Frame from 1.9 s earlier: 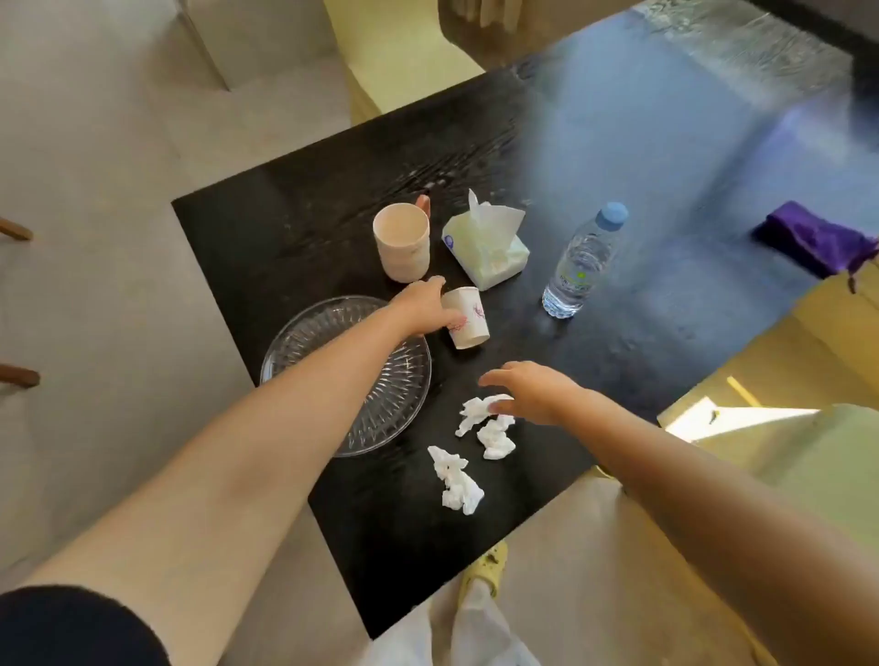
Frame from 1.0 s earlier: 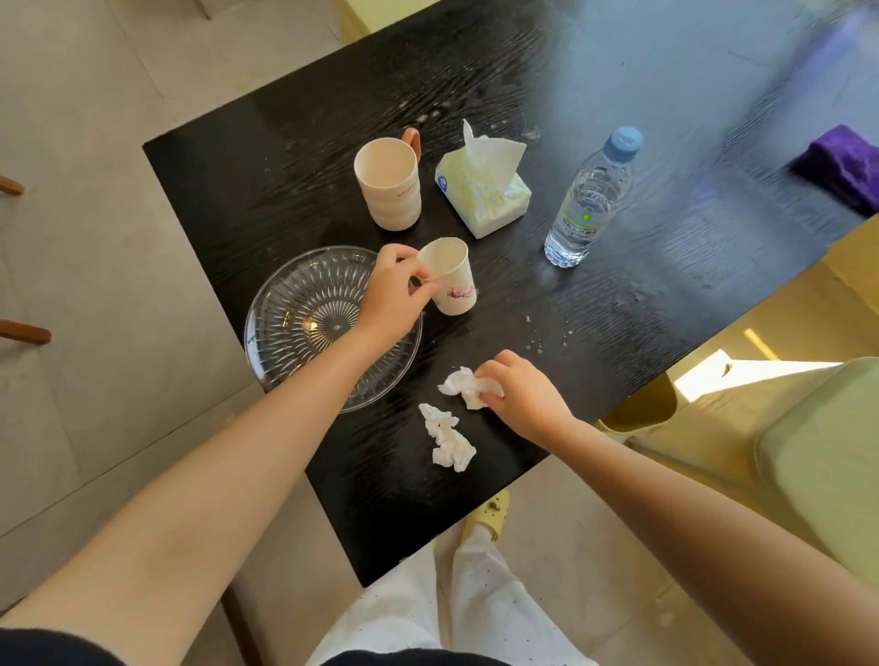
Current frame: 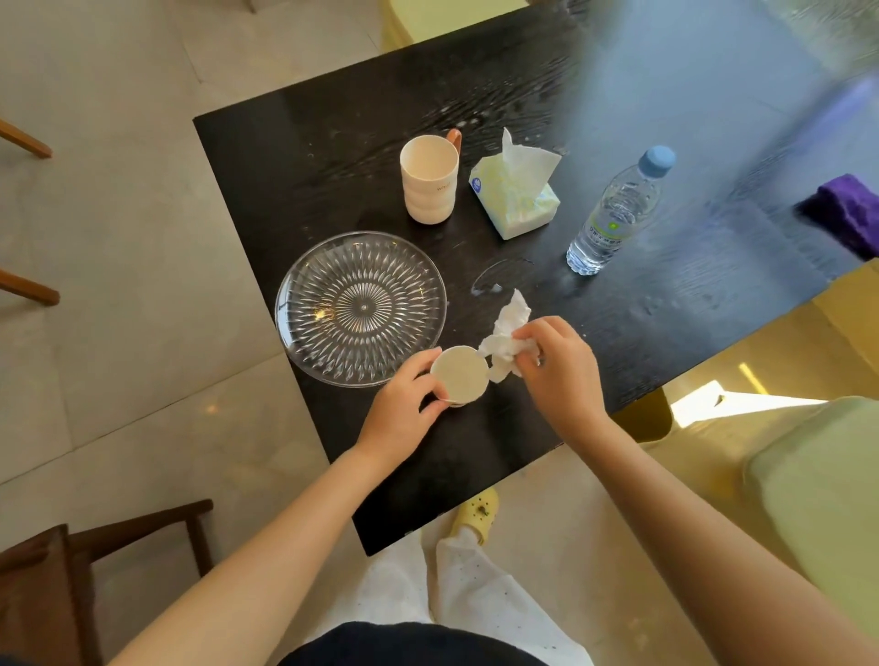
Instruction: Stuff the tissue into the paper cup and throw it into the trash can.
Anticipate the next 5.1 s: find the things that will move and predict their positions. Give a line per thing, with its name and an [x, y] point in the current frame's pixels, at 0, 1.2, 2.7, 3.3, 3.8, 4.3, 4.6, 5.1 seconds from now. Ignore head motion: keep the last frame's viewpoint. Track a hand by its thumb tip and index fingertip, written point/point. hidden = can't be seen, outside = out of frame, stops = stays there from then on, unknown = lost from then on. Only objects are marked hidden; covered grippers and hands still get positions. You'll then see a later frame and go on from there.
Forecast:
white paper cup: [459, 375] [468, 387] [808, 375] [748, 404] [637, 406] [605, 419] stops
crumpled white tissues: [508, 336] [470, 390] hidden hidden hidden hidden hidden hidden
left hand: [448, 402]/[443, 401] [477, 406]/[471, 360] [828, 365]/[827, 344] [745, 342]/[753, 317] [717, 346]/[722, 313] [718, 347]/[724, 313] [719, 351]/[720, 315] [725, 350]/[715, 319]
right hand: [519, 344]/[515, 333] [481, 398]/[461, 375] [843, 386]/[848, 358] [788, 414]/[794, 405] [654, 412]/[666, 405] [635, 414]/[648, 404] [654, 417]/[665, 400] [748, 388]/[749, 369]

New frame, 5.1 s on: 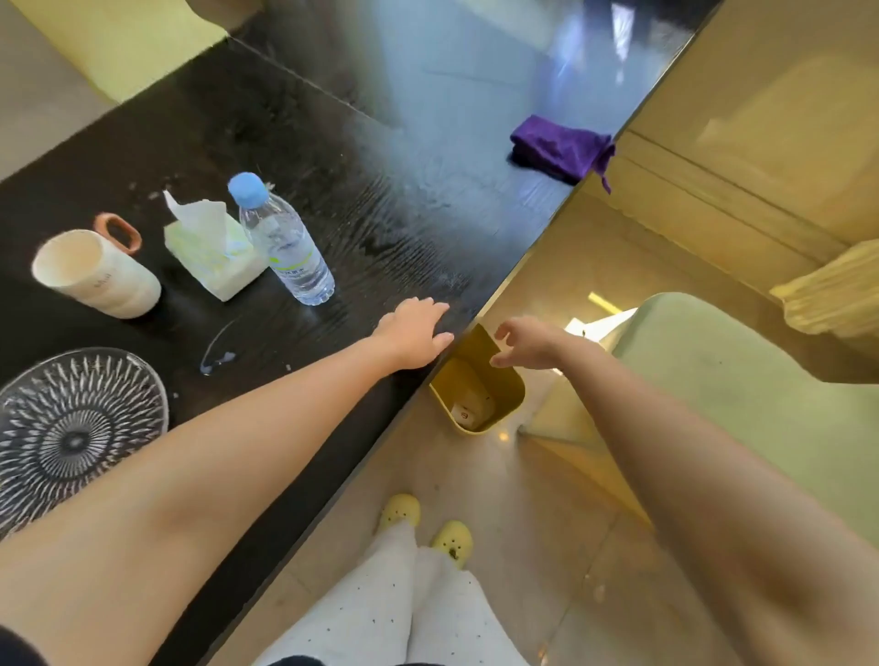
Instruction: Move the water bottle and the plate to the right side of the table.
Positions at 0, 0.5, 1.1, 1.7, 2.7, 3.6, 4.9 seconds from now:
clear glass plate: [74, 437] [74, 437] [74, 437] [114, 440] [128, 422] [348, 197] [376, 144]
water bottle with blue cap: [284, 244] [284, 244] [284, 244] [228, 256] [89, 324] [424, 93] [467, 94]
left hand: [451, 332]/[442, 301] [291, 363]/[287, 348] [50, 445]/[8, 419] [28, 502]/outside outside [251, 185]/[259, 196] [344, 163]/[334, 166]
right hand: [487, 357]/[494, 335] [349, 299]/[364, 276] [255, 256]/[311, 231] [161, 257]/[193, 216] outside [391, 45]/[423, 8] [452, 65]/[488, 39]

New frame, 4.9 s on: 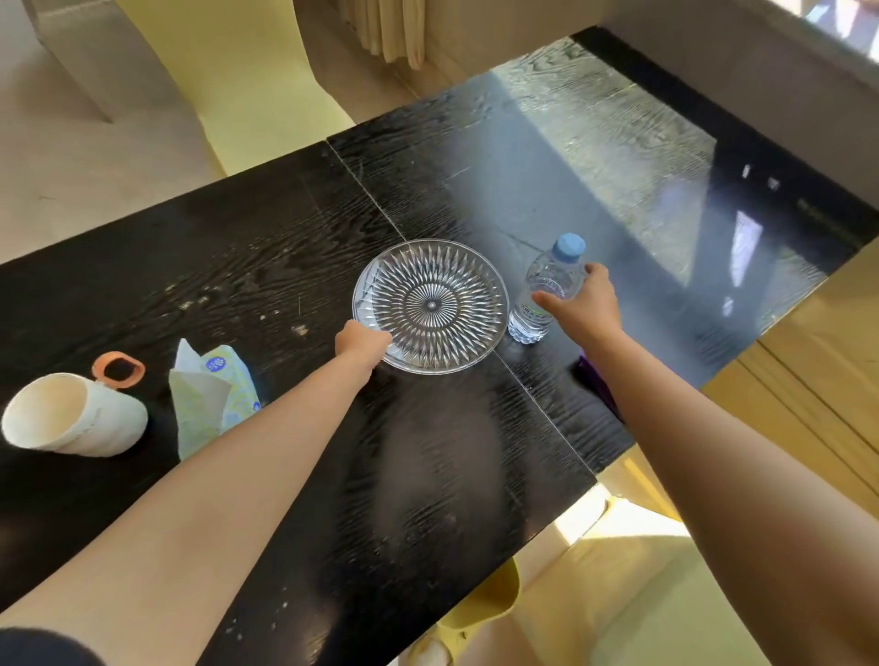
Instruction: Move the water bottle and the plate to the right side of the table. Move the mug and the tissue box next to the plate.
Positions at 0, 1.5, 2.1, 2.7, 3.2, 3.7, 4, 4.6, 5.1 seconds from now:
cream mug with orange handle: [77, 415] [77, 415] [76, 415] [207, 358] [394, 314] [431, 303] stops
pale green tissue pack: [213, 398] [213, 398] [204, 407] [332, 381] [511, 401] [514, 392] [515, 391] stops
purple cloth: [591, 378] [591, 378] [591, 378] [591, 378] [591, 378] [591, 378] [591, 378] [632, 382] [621, 383]
left hand: [385, 340]/[375, 331] [67, 461]/outside [97, 440]/[42, 398] [225, 384]/[173, 333] [411, 346]/[368, 290] [453, 329]/[408, 282] [455, 334]/[407, 290] [631, 360]/[622, 337] [630, 365]/[604, 345]
right hand: [534, 291]/[585, 265] [226, 424]/[257, 401] [264, 407]/[255, 418] [380, 393]/[378, 403] [541, 440]/[534, 448] [524, 429]/[518, 437] [527, 426]/[527, 435] [671, 393]/[689, 384] [668, 399]/[671, 392]

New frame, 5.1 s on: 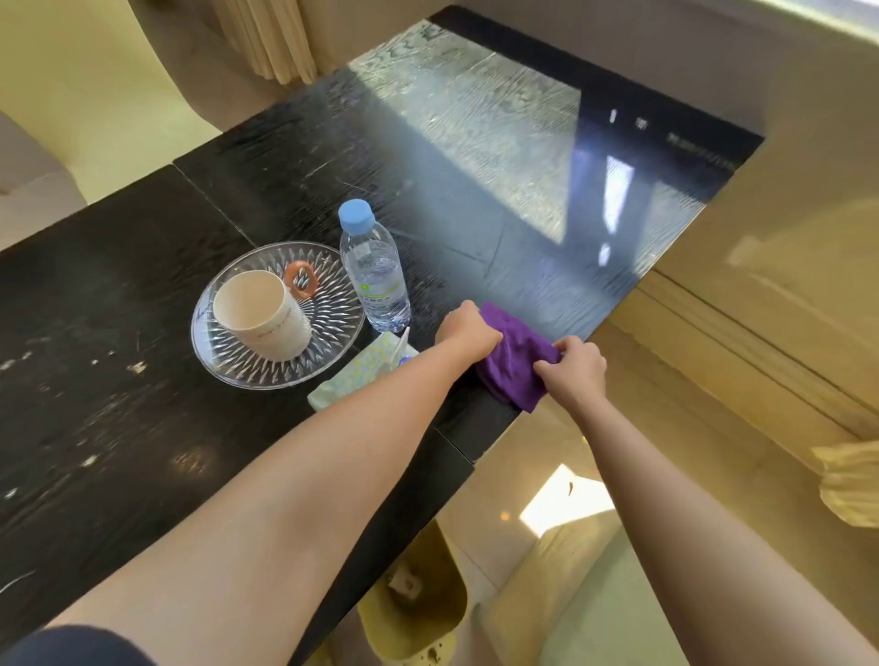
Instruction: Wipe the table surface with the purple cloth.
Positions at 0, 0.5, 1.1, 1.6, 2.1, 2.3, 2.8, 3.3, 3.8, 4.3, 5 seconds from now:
purple cloth: [515, 357] [565, 284] [418, 225] outside outside outside outside [173, 649] [161, 617] [71, 606] [222, 588]
left hand: [495, 334]/[473, 319] [545, 268]/[529, 251] [215, 224]/[237, 232] outside outside outside outside outside outside outside outside
right hand: [542, 363]/[549, 355] [604, 297]/[615, 284] [345, 321]/[361, 266] outside outside outside outside outside outside outside outside

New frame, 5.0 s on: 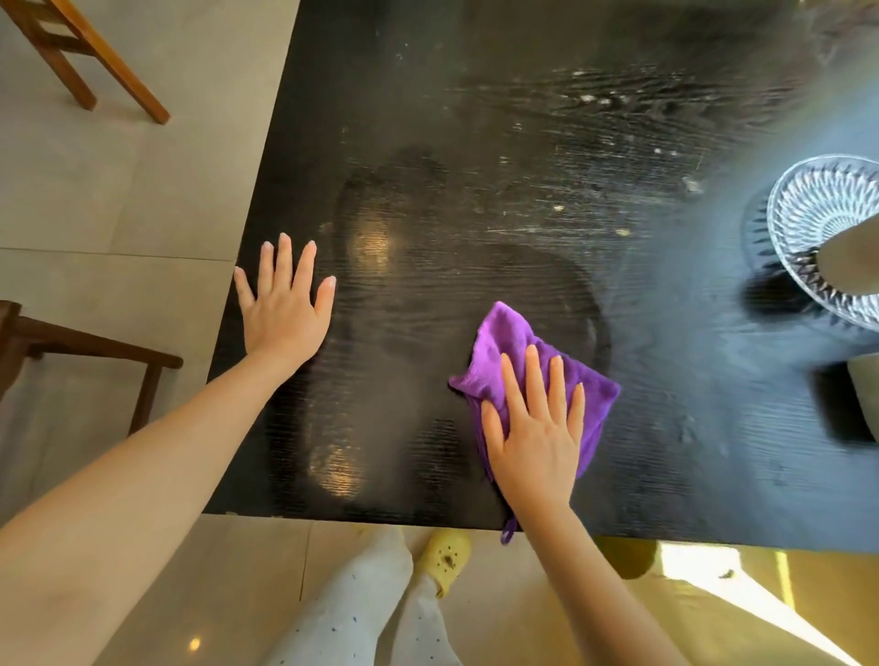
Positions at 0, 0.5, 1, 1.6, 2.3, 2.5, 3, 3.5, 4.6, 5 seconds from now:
purple cloth: [533, 391] [481, 400] [465, 429] [639, 200] [556, 263] [556, 267] [551, 255] [568, 279] [609, 345] [548, 448]
left hand: [330, 280]/[306, 242] [330, 280]/[308, 243] [464, 356]/[488, 316] [560, 163]/[570, 151] [520, 215]/[525, 199] [535, 263]/[554, 238] [507, 249]/[508, 209] [441, 243]/[443, 205] [446, 286]/[448, 245] [448, 307]/[448, 262]
right hand: [488, 403]/[510, 360] [441, 399]/[451, 374] [511, 420]/[529, 382] [707, 216]/[696, 186] [593, 271]/[616, 237] [554, 290]/[561, 260] [552, 271]/[564, 236] [530, 276]/[526, 252] [593, 305]/[607, 280] [520, 432]/[532, 411]

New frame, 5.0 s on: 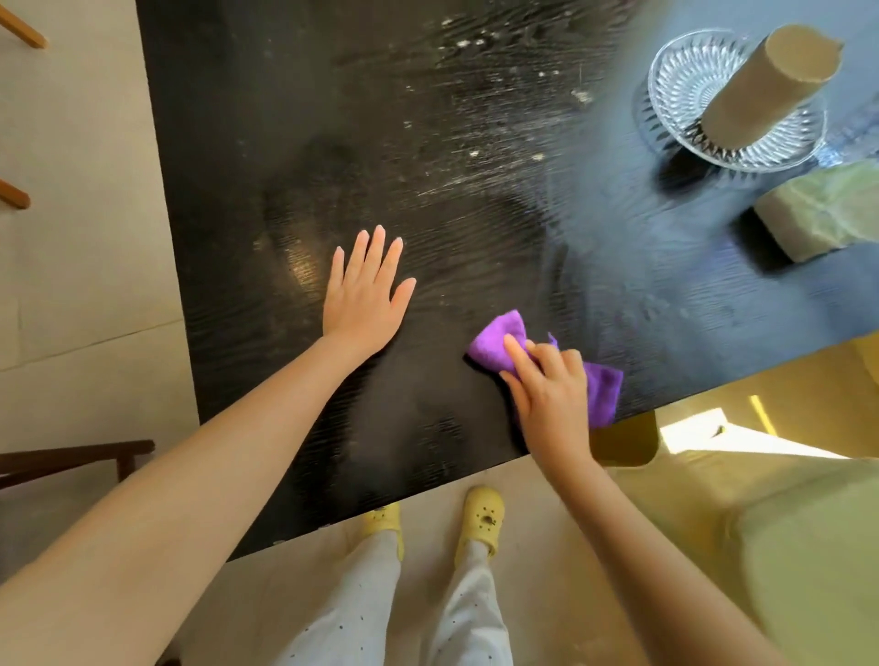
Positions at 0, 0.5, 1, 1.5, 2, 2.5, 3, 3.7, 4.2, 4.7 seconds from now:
pale green tissue pack: [820, 210] [820, 210] [820, 210] [820, 210] [820, 210] [820, 210] [820, 210] [820, 210] [820, 210] [839, 202]
purple cloth: [543, 368] [505, 425] [570, 412] outside outside outside outside outside outside outside
left hand: [408, 278]/[392, 237] [485, 390]/[475, 352] [561, 341]/[551, 330] outside outside outside outside outside outside outside
right hand: [514, 364]/[517, 342] [518, 427]/[535, 399] [593, 396]/[604, 385] outside outside outside outside outside outside outside

